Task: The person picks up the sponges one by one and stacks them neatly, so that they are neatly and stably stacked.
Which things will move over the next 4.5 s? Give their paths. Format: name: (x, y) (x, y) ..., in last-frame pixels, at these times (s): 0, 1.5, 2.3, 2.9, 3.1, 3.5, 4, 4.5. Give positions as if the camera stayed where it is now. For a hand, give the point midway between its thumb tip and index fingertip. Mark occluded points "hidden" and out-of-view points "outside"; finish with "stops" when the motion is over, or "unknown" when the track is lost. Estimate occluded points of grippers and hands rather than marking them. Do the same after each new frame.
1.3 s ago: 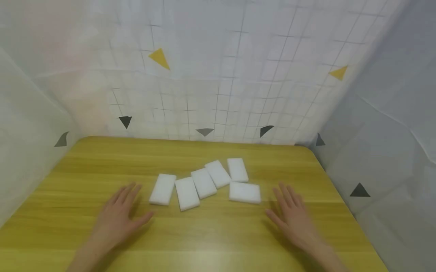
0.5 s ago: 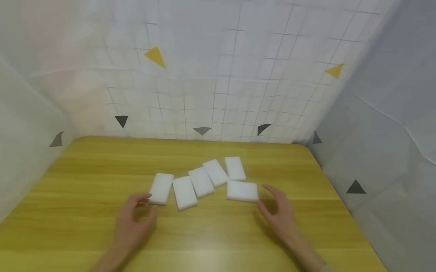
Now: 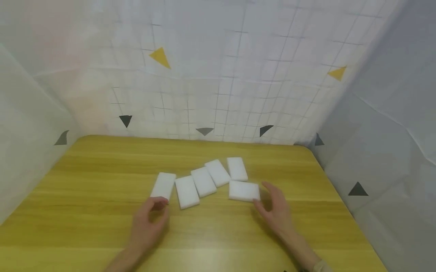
white rectangular sponge: (244, 191) (241, 196) (232, 210) (209, 234) stops
left hand: (172, 206) (184, 223) (190, 226) (194, 232) (196, 235) stops
right hand: (264, 193) (257, 201) (248, 213) (227, 235) (226, 235) (226, 236) (234, 220) (251, 187)

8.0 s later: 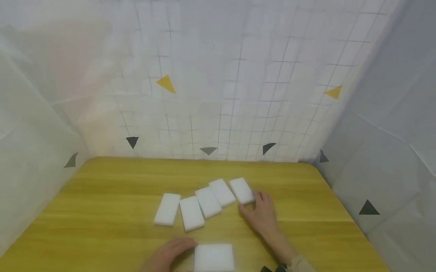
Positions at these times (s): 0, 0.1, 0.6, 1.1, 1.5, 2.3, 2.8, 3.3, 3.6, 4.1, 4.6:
white rectangular sponge: (242, 190) (242, 191) (242, 190) (242, 190) (242, 190) (244, 192) (247, 199) (248, 202) (243, 207) (231, 218) (225, 224)
right hand: (251, 199) (250, 199) (250, 199) (250, 199) (250, 198) (254, 201) (258, 209) (261, 213) (257, 218) (249, 226) (243, 231)

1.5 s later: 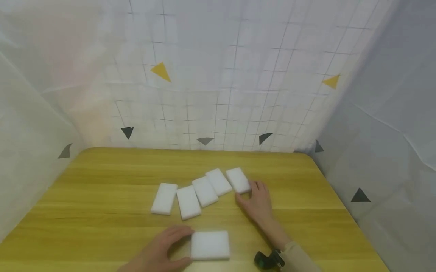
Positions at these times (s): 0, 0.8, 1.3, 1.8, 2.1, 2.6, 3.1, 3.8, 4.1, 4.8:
white rectangular sponge: (210, 245) (210, 244) (210, 243) (210, 243) (210, 243) (210, 242) (210, 243) (208, 247) (210, 251) (211, 254)
white rectangular sponge: (238, 181) (241, 183) (243, 190) (244, 192) (239, 197) (228, 208) (221, 214) (214, 226) (212, 232) (211, 238)
right hand: (247, 188) (250, 191) (254, 198) (257, 202) (253, 207) (245, 215) (239, 220) (234, 229) (231, 234) (230, 240)

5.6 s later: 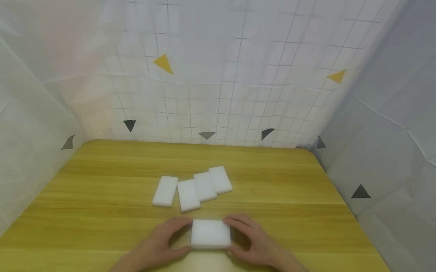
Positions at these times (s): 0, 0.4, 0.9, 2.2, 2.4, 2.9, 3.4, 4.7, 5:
right hand: (230, 235) (230, 234) (230, 234) (229, 233) (229, 232) (234, 223) (239, 195) (225, 186) (226, 186)

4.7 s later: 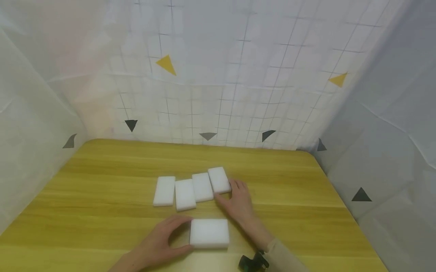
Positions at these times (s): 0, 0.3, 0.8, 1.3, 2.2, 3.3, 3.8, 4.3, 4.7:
white rectangular sponge: (219, 180) (219, 180) (220, 180) (221, 179) (233, 187) (232, 197) (228, 200) (221, 205) (215, 212)
right hand: (226, 187) (227, 187) (229, 188) (230, 187) (245, 196) (247, 208) (243, 210) (239, 214) (236, 218)

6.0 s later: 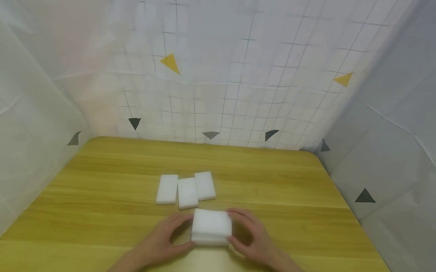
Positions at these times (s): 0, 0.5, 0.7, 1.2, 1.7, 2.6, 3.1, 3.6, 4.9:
white rectangular sponge: (188, 193) (188, 193) (188, 193) (188, 193) (188, 193) (188, 193) (182, 185) (178, 182) (173, 182)
white rectangular sponge: (167, 189) (167, 189) (167, 189) (167, 189) (167, 189) (167, 189) (163, 183) (159, 184) (154, 182)
left hand: (200, 229) (199, 230) (199, 230) (199, 230) (199, 230) (193, 218) (194, 207) (204, 197) (203, 202)

